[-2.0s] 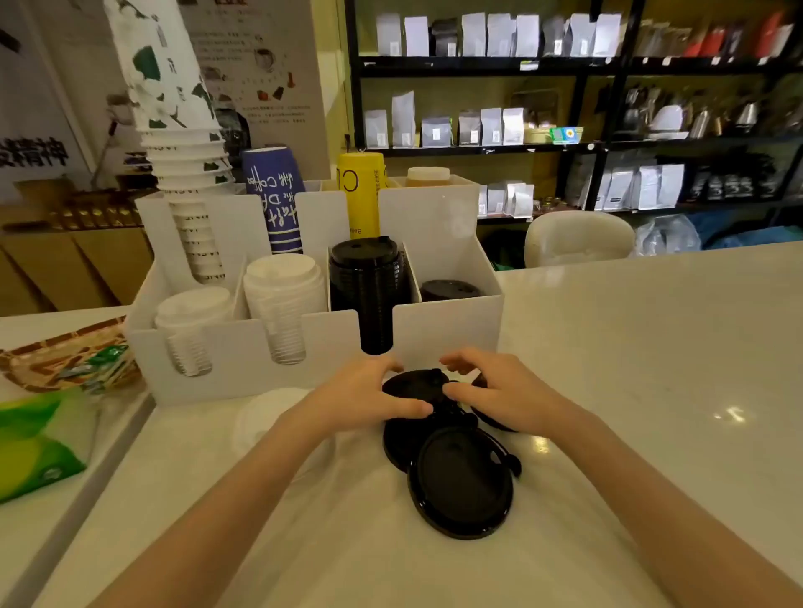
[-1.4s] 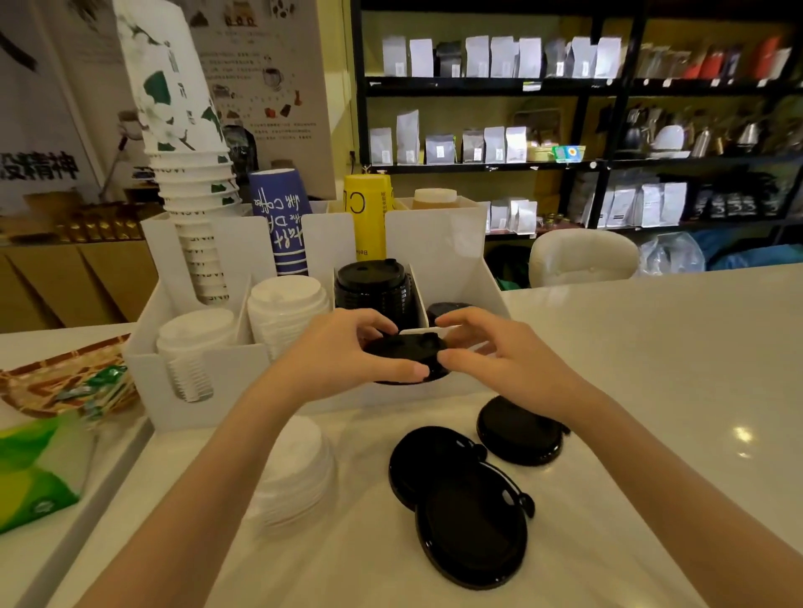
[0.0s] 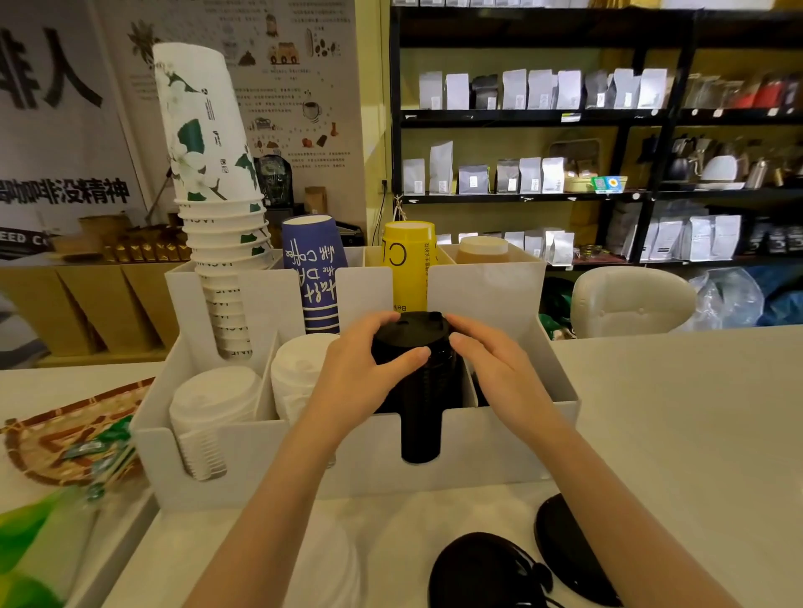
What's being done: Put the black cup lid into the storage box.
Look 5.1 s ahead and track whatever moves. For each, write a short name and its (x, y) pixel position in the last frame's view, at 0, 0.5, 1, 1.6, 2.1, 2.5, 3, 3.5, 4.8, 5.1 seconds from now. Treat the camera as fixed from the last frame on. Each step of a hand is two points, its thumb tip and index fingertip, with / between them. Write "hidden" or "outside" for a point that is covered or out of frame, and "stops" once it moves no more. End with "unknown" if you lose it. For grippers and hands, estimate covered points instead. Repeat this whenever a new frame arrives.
black cup lid: (577, 549) (577, 549) (577, 549) (577, 549) (590, 540) (603, 528) (582, 405) (450, 313) (412, 329) (413, 330)
left hand: (426, 347)/(408, 309) (432, 344)/(410, 303) (437, 342)/(410, 313) (603, 468)/(568, 415) outside/(572, 528) (643, 604)/(596, 529) (623, 466)/(574, 371) (479, 354)/(435, 283) (434, 351)/(399, 310) (434, 347)/(397, 315)
right hand: (451, 331)/(428, 315) (445, 341)/(432, 314) (440, 343)/(428, 312) (633, 438)/(616, 410) (635, 532)/(609, 516) (648, 512)/(620, 473) (645, 390)/(608, 360) (484, 297)/(478, 270) (446, 319)/(429, 300) (448, 320)/(432, 302)

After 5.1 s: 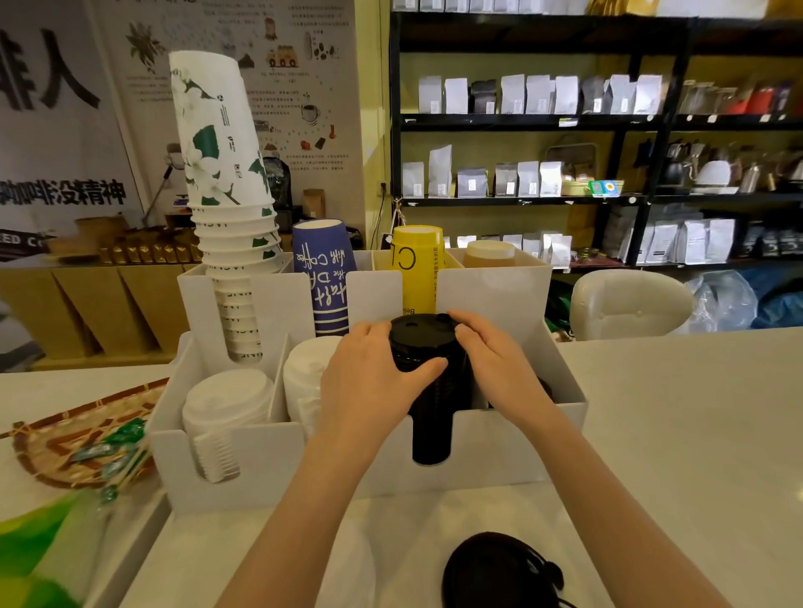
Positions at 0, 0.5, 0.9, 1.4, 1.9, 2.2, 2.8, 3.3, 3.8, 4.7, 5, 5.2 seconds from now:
black cup lid: outside outside outside outside outside (530, 566) (435, 317) (423, 318) (422, 325) stops
left hand: (447, 350)/(409, 317) (451, 346)/(407, 293) (539, 422)/(534, 366) outside outside outside/(523, 509) (458, 355)/(411, 274) (447, 337)/(401, 284) (448, 343)/(405, 297) (464, 331)/(427, 280) (484, 343)/(478, 309) (494, 434)/(492, 392)
right hand: (459, 322)/(442, 305) (490, 329)/(481, 301) (578, 487)/(554, 442) outside outside (604, 592)/(567, 524) (483, 304)/(461, 282) (465, 304)/(440, 302) (459, 315)/(437, 304) (471, 329)/(470, 291) (540, 381)/(523, 352) (555, 456)/(531, 417)

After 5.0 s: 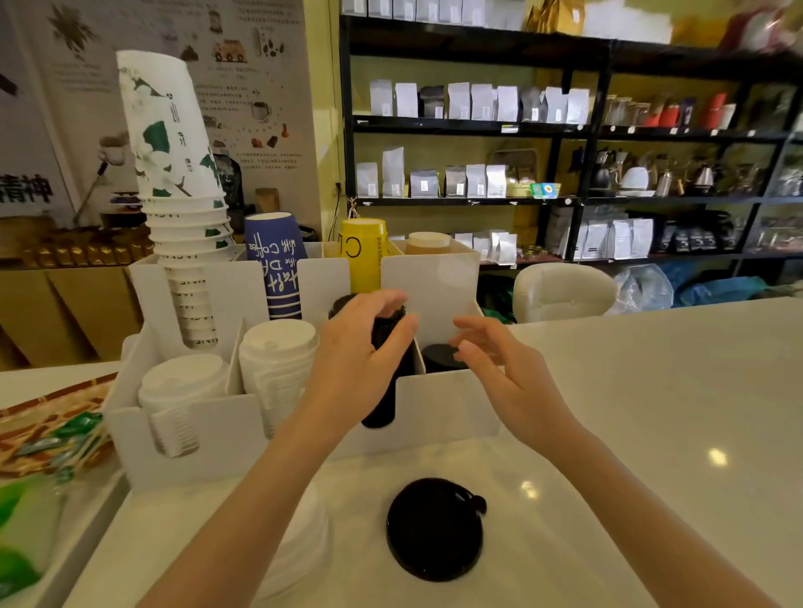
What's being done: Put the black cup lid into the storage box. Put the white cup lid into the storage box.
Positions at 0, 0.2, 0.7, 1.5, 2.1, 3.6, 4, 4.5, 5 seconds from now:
black cup lid: (434, 528) (434, 528) (436, 515) (426, 404) (379, 290) (368, 303) stops
stack of white cup lids: (297, 537) (297, 537) (297, 537) (297, 537) (297, 537) (297, 537) (297, 537) (297, 537) (273, 529)
left hand: (414, 311)/(410, 284) (425, 386)/(425, 355) (474, 570)/(439, 481) (469, 454)/(430, 376) (410, 316)/(368, 260) (399, 323)/(355, 275) (301, 339)/(304, 306) (309, 559)/(256, 457) (298, 596)/(248, 474)
right hand: (461, 342)/(448, 319) (475, 403)/(457, 375) (467, 491)/(450, 485) (463, 380)/(438, 365) (416, 264)/(397, 250) (405, 286)/(398, 268) (382, 331)/(370, 313) (308, 498)/(312, 446) (303, 521)/(285, 501)

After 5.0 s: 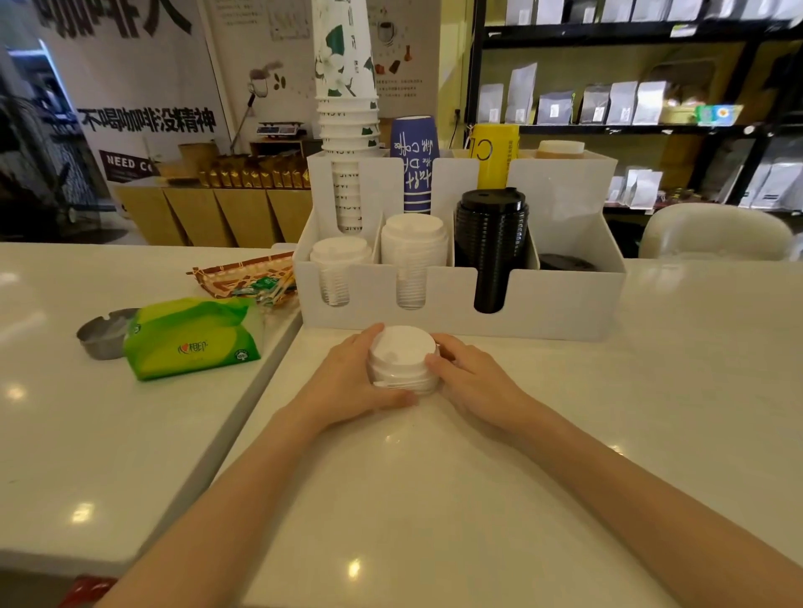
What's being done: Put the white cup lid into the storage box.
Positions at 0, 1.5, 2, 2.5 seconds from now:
stack of white cup lids: (403, 357) (341, 226) (343, 241) (343, 240)
left hand: (420, 397)/(385, 320) (352, 233)/(325, 200) (353, 252)/(326, 216) (344, 239)/(331, 225)
right hand: (427, 352)/(413, 340) (352, 201)/(364, 208) (351, 213)/(361, 220) (351, 216)/(363, 222)

